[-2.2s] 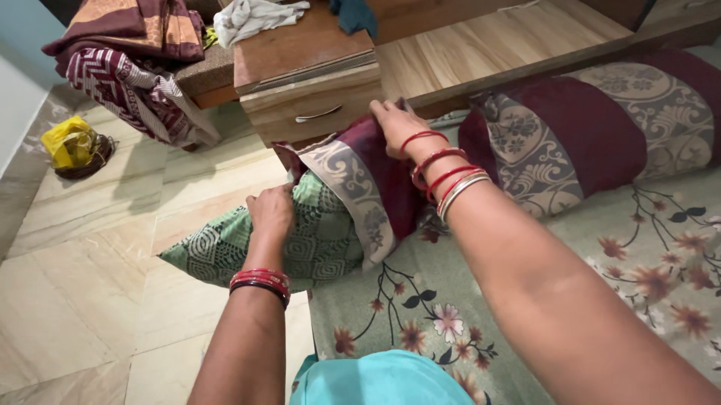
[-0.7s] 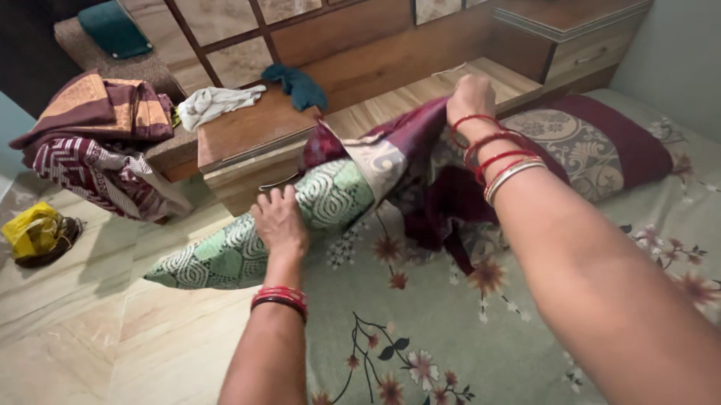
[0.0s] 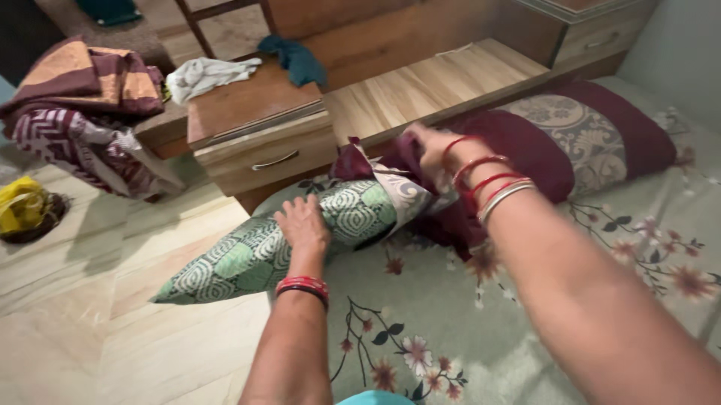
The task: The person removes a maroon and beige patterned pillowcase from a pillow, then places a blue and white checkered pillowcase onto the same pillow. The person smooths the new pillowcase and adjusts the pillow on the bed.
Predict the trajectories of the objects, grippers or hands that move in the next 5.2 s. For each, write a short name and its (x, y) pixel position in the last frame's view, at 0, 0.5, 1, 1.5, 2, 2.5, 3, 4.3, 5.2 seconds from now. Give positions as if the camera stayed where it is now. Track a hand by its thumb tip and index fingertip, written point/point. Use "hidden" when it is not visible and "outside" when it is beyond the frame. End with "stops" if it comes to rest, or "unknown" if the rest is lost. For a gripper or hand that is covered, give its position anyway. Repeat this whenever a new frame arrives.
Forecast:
green patterned pillow: (302, 239) (280, 222) (290, 248) outside stops
maroon and beige pillowcase: (417, 191) (391, 188) (394, 112) (353, 180) (279, 216) (274, 224) (271, 237) (242, 255) (263, 261)
left hand: (314, 224)/(312, 203) (264, 212)/(266, 201) (314, 259)/(305, 242) (328, 165)/(272, 115) (92, 159)/(102, 152) (62, 221)/(65, 194) (72, 262)/(75, 240) outside (101, 181)/(78, 183)
right hand: (431, 172)/(411, 138) (408, 153)/(406, 151) (413, 22)/(402, 30) (319, 97)/(316, 94) (322, 169)/(301, 147) (368, 142)/(370, 134) (366, 145)/(368, 146) (375, 101)/(363, 84) (275, 122)/(276, 131)

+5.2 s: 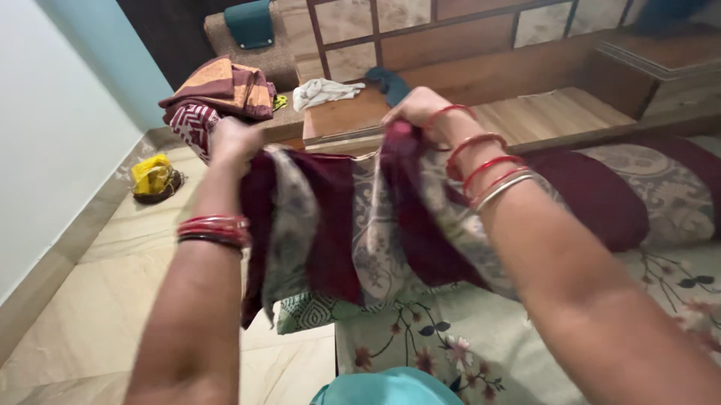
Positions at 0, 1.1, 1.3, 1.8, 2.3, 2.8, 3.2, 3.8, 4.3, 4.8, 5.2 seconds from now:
maroon and beige pillowcase: (355, 219) (365, 223) (341, 202) (387, 172) (346, 151) (383, 158) (384, 172) (376, 125) (376, 135) (360, 103) (349, 100)
left hand: (269, 139)/(254, 139) (289, 149)/(292, 142) (286, 131)/(288, 136) (376, 100)/(362, 105) (332, 85)/(341, 62) (312, 89)/(301, 46) (363, 111)/(347, 97) (370, 86)/(368, 83) (403, 173)/(373, 112) (327, 112)/(335, 88) (347, 126)/(348, 105)
right hand: (388, 117)/(388, 124) (393, 115)/(361, 123) (390, 135)/(359, 111) (357, 77)/(351, 70) (376, 95)/(410, 11) (379, 75)/(384, 67) (356, 83)/(352, 85) (418, 134)/(378, 135) (441, 125)/(396, 120) (389, 72)/(370, 81) (376, 86)/(382, 56)

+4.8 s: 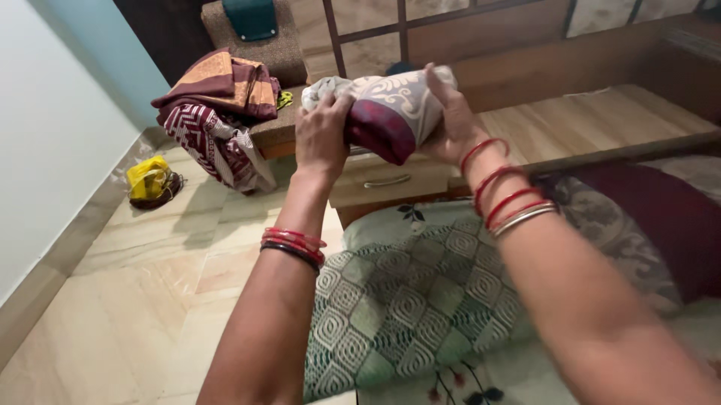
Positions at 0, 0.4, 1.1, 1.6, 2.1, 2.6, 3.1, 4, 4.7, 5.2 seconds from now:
maroon and beige pillowcase: (389, 113) (368, 100) (361, 120) stops
maroon and beige pillowcase: (642, 231) (642, 231) (642, 231) (642, 231) (642, 231) (642, 231) (681, 242) (678, 226) (481, 230) (486, 257)
left hand: (343, 123)/(355, 92) (366, 131)/(367, 104) (375, 148)/(389, 122) (499, 162)/(523, 105) (523, 214)/(542, 155) (523, 217)/(541, 176) (536, 231)/(547, 188) (549, 231)/(569, 183) (428, 208)/(438, 185) (406, 195)/(407, 184)
right hand: (433, 72)/(401, 81) (404, 81)/(413, 42) (419, 135)/(420, 113) (609, 148)/(590, 141) (588, 215)/(577, 202) (594, 239)/(588, 228) (623, 265)/(696, 279) (669, 210)/(701, 196) (515, 150)/(505, 156) (562, 203)/(553, 198)

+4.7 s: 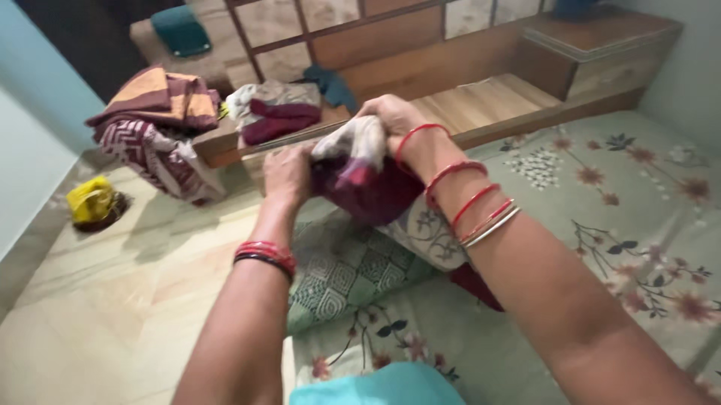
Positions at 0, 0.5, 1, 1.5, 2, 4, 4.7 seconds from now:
maroon and beige pillowcase: (389, 197) (397, 222) (382, 253) (384, 260) (388, 275) (395, 218) (395, 245)
blue checkered pillow: hidden hidden hidden hidden hidden (364, 130) (357, 190)
left hand: (314, 164)/(320, 148) (301, 159)/(302, 152) (302, 156)/(300, 156) (339, 173)/(346, 170) (313, 222)/(304, 218) (349, 130)/(350, 102) (332, 200)/(345, 177)
right hand: (357, 114)/(351, 119) (385, 143)/(389, 144) (339, 191)/(341, 188) (334, 167)/(338, 169) (354, 212)/(341, 189) (396, 113)/(398, 112) (403, 162)/(401, 156)

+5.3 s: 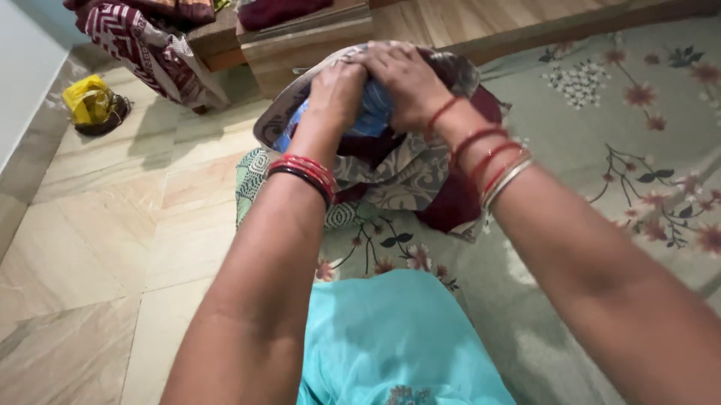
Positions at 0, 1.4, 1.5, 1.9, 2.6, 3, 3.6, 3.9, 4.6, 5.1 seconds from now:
maroon and beige pillowcase: (411, 163) (441, 148) (447, 148) (443, 147) (419, 160) (425, 155) (437, 155) (422, 161) (421, 128) (421, 128)
blue checkered pillow: (366, 110) (375, 98) (354, 97) (351, 98) (327, 147) (335, 141) (318, 145) (328, 162) (313, 148) (313, 147)
left hand: (353, 83)/(363, 74) (407, 57)/(413, 19) (418, 65)/(422, 25) (378, 40)/(389, 27) (269, 116)/(254, 109) (304, 77)/(310, 27) (365, 121)/(370, 107) (343, 141)/(347, 100) (321, 114)/(324, 85) (308, 147)/(240, 119)
right hand: (396, 101)/(365, 54) (429, 42)/(432, 23) (432, 39)/(434, 24) (431, 40)/(418, 32) (410, 119)/(395, 87) (412, 128)/(400, 93) (404, 140)/(395, 102) (404, 134)/(399, 104) (352, 175)/(350, 155) (359, 189)/(357, 166)

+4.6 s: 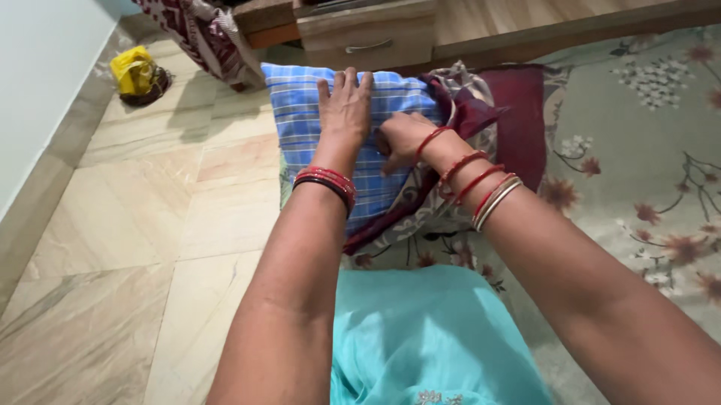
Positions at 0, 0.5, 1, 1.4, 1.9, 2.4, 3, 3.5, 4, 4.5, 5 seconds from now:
maroon and beige pillowcase: (484, 146) (484, 146) (484, 146) (484, 146) (484, 146) (484, 146) (487, 169) (450, 183) (453, 168) (511, 117) (508, 127)
blue checkered pillow: (349, 141) (350, 140) (366, 103) (378, 88) (378, 96) (377, 98) (364, 112) (316, 138) (283, 83) (330, 72) (313, 87)
left hand: (359, 103)/(364, 71) (343, 139)/(273, 104) (321, 45)/(324, 15) (367, 131)/(374, 99) (357, 165)/(371, 104) (356, 128)/(357, 126) (325, 51)/(323, 54) (292, 73)/(289, 70) (322, 37)/(319, 34) (397, 76)/(400, 46) (369, 58)/(371, 66)
right hand: (388, 173)/(388, 150) (395, 188)/(394, 163) (411, 131)/(398, 111) (412, 126)/(418, 114) (373, 184)/(379, 131) (391, 201)/(380, 142) (485, 91)/(481, 93) (454, 79)/(449, 78) (400, 153)/(383, 84) (430, 54)/(429, 44) (436, 71)/(435, 72)

